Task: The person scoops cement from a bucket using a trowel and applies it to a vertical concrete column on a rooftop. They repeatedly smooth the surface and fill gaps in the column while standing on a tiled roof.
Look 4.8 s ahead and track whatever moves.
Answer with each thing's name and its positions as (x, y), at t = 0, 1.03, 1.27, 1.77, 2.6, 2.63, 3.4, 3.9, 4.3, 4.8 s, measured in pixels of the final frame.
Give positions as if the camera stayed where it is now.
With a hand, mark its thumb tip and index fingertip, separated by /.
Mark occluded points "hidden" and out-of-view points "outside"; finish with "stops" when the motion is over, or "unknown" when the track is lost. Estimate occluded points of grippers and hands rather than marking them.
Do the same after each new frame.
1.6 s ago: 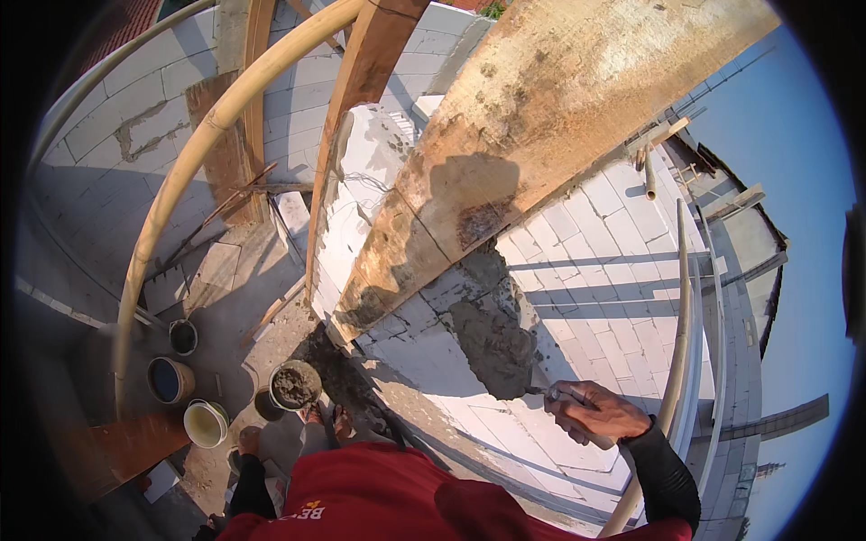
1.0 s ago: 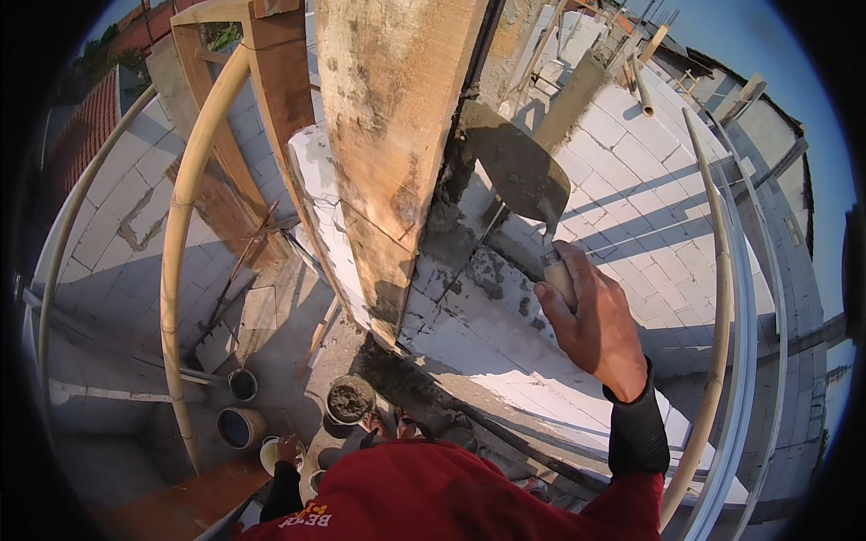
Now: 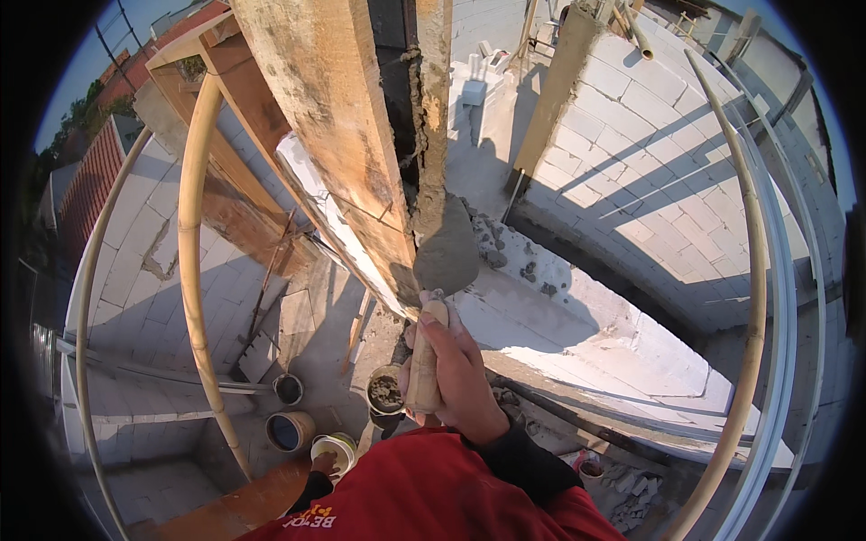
steel trowel with wooden handle: (438, 281) (451, 365) (403, 360) (394, 384) (412, 393) (411, 393) (401, 390) (536, 351) (452, 164) (513, 303)
left hand: (340, 467)/(337, 453) (394, 450)/(386, 444) (411, 417)/(407, 415) (420, 408)/(415, 408) (421, 410)/(422, 411) (419, 411)/(420, 412) (409, 456)/(405, 460) (362, 426)/(351, 422) (378, 429)/(369, 419) (358, 474)/(349, 465)
right hand: (423, 316)/(412, 311) (460, 396)/(464, 381) (425, 371)/(423, 360) (403, 385)/(396, 382) (417, 393)/(422, 388) (416, 393)/(421, 388) (410, 396)/(418, 392) (583, 368)/(582, 379) (478, 207)/(480, 164) (526, 337)/(520, 330)

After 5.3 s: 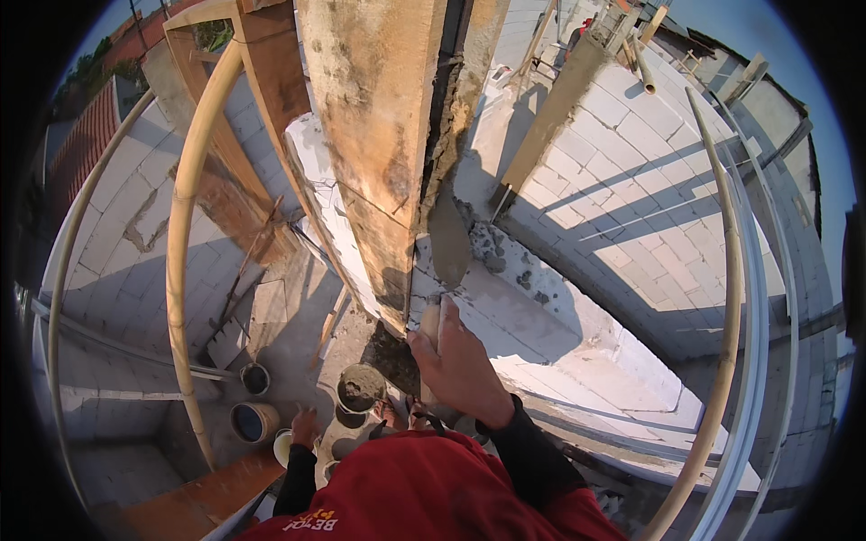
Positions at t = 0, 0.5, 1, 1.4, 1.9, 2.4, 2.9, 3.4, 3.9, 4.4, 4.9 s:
steel trowel with wooden handle: (448, 277) (468, 256) (466, 357) (381, 359) (371, 368) (385, 393) (378, 394) (379, 387) (421, 401) (531, 175) (552, 261)
left hand: (319, 422)/(316, 413) (302, 438)/(305, 435) (340, 452)/(332, 448) (369, 427)/(373, 429) (369, 412)/(373, 413) (372, 416)/(373, 417) (370, 422)/(367, 425) (400, 480)/(398, 483) (339, 436)/(336, 433) (334, 432)/(329, 424) (320, 432)/(310, 424)
right hand: (417, 325)/(439, 295) (452, 335)/(476, 290) (463, 400)/(467, 387) (397, 364)/(400, 357) (383, 373)/(385, 370) (390, 396)/(394, 389) (387, 395)/(390, 390) (388, 392)/(391, 384) (450, 418)/(454, 421) (556, 237)/(566, 214) (554, 311)/(541, 296)

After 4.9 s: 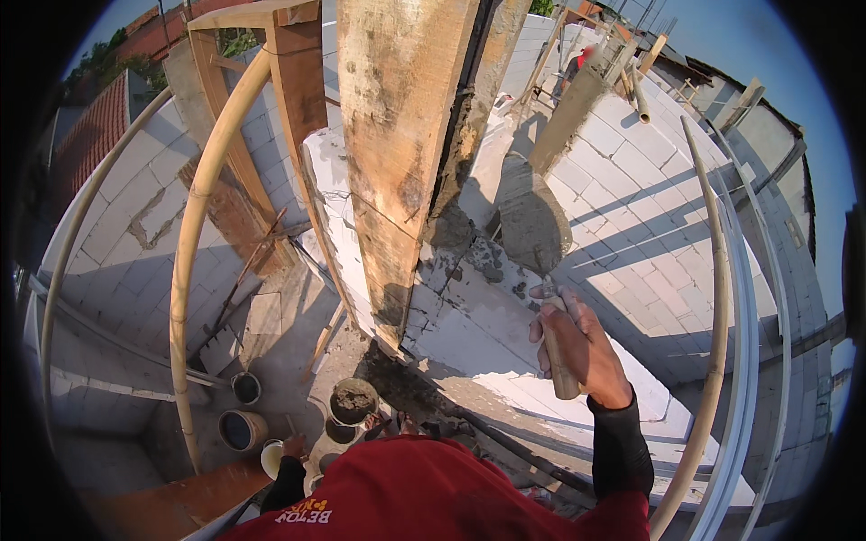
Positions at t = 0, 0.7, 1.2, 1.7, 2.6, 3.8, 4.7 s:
steel trowel with wooden handle: (543, 268) (432, 272) (460, 332) (402, 263) (442, 293) (465, 357) (364, 385)
left hand: (313, 441)/(303, 432) (359, 345)/(364, 329) (328, 406)/(332, 404) (283, 406)/(287, 404) (290, 430)/(293, 429) (345, 482)/(335, 474) (370, 428)/(365, 427)
right hand: (544, 311)/(533, 300) (407, 284)/(392, 284) (452, 368)/(437, 354) (338, 275)/(367, 279) (415, 334)/(412, 319) (450, 397)/(453, 381) (376, 389)/(372, 382)

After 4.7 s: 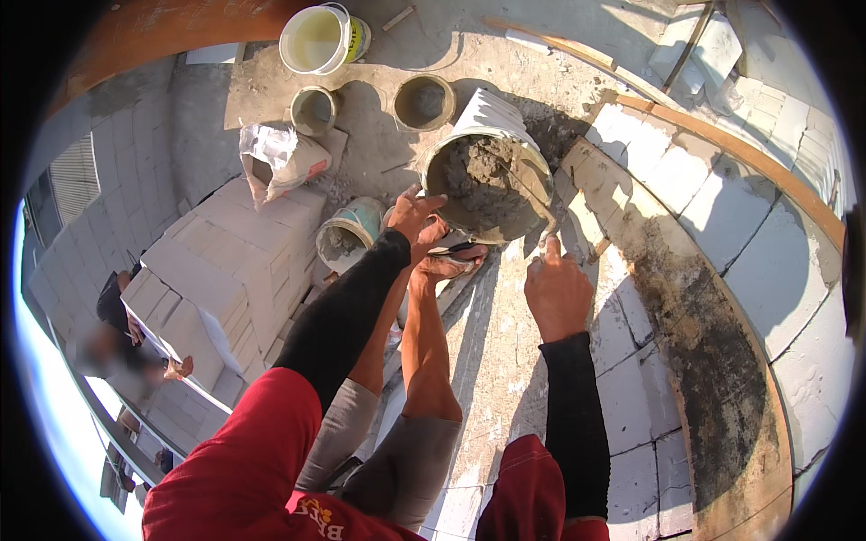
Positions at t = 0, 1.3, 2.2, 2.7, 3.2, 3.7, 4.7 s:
steel trowel with wooden handle: (545, 220) (368, 510) hidden hidden hidden hidden outside
white bucket of cement: (487, 185) outside hidden outside outside outside outside
left hand: (440, 211)/(440, 195) outside unknown
right hand: (539, 262)/(554, 242) outside/(406, 506) unknown

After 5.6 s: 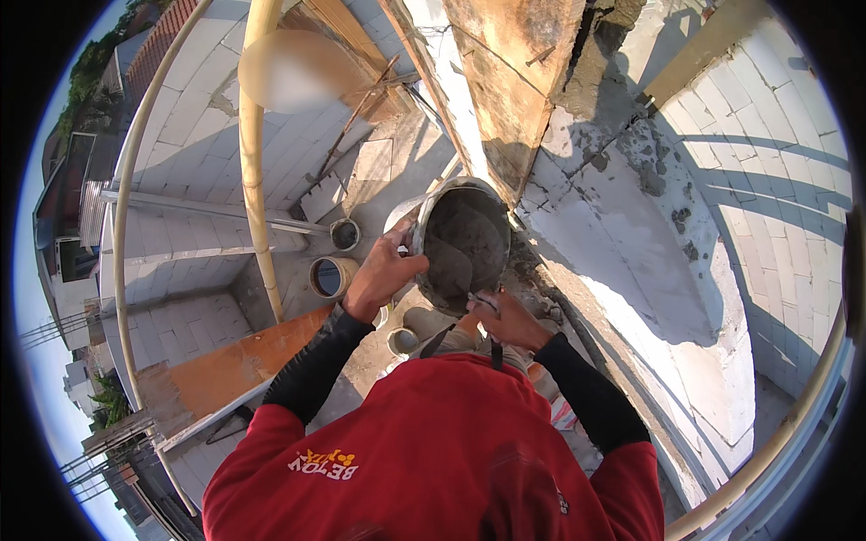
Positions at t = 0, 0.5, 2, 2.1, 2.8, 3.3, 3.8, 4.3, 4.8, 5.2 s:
steel trowel with wooden handle: (461, 284) (497, 289) (591, 145) (639, 183) (562, 278) (477, 284) (503, 282) (718, 376) (751, 89) (615, 216)
white bucket of cement: (457, 246) (468, 250) (466, 234) (474, 233) (476, 237) (476, 243) (487, 237) (482, 243) (440, 238) (456, 241)
left hand: (421, 267)/(421, 222) (428, 263)/(421, 225) (430, 247)/(422, 211) (440, 241)/(434, 204) (440, 241)/(446, 200) (451, 234)/(464, 192) (448, 238)/(439, 195) (451, 244)/(442, 212) (413, 255)/(399, 226) (422, 254)/(411, 226)
right hand: (472, 308)/(474, 310) (511, 323)/(502, 328) (532, 189)/(545, 172) (589, 230)/(589, 202) (556, 326)/(572, 313) (493, 305)/(497, 302) (510, 314)/(512, 314) (671, 417)/(671, 383) (659, 139)/(702, 122) (609, 264)/(580, 241)

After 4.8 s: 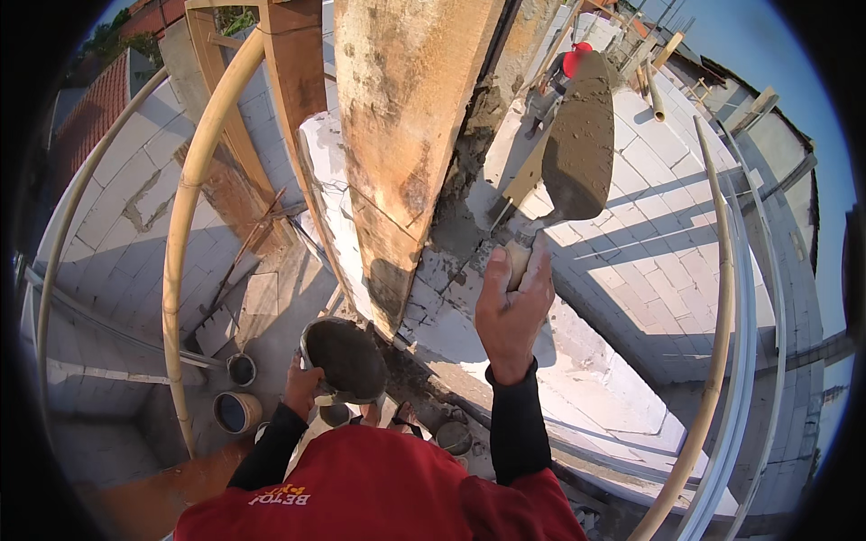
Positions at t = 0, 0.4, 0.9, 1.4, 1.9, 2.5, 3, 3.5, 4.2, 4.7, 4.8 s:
steel trowel with wooden handle: (562, 200) (478, 313) (494, 300) (494, 312) (417, 370) (373, 398) (428, 374) (662, 375) (490, 306) (435, 381) (427, 387)
white bucket of cement: (344, 360) (358, 361) (365, 367) (377, 357) (401, 358) (382, 359) (375, 340) (324, 354) (346, 367) (405, 354) (404, 357)
left hand: (324, 376)/(307, 352) (331, 375)/(316, 352) (338, 377)/(325, 350) (352, 367)/(340, 340) (369, 359)/(374, 320) (356, 353)/(355, 317) (339, 347)/(326, 322) (301, 369)/(293, 352) (322, 382)/(304, 357) (380, 357)/(375, 325) (381, 357)/(378, 326)
right hand: (497, 258)/(529, 234) (480, 344)/(458, 336) (487, 329)/(465, 322) (479, 377)/(482, 353) (425, 384)/(432, 378) (388, 415)/(385, 410) (436, 406)/(427, 406) (628, 394)/(629, 367) (478, 360)/(483, 339) (440, 387)/(457, 395) (438, 400)/(455, 410)

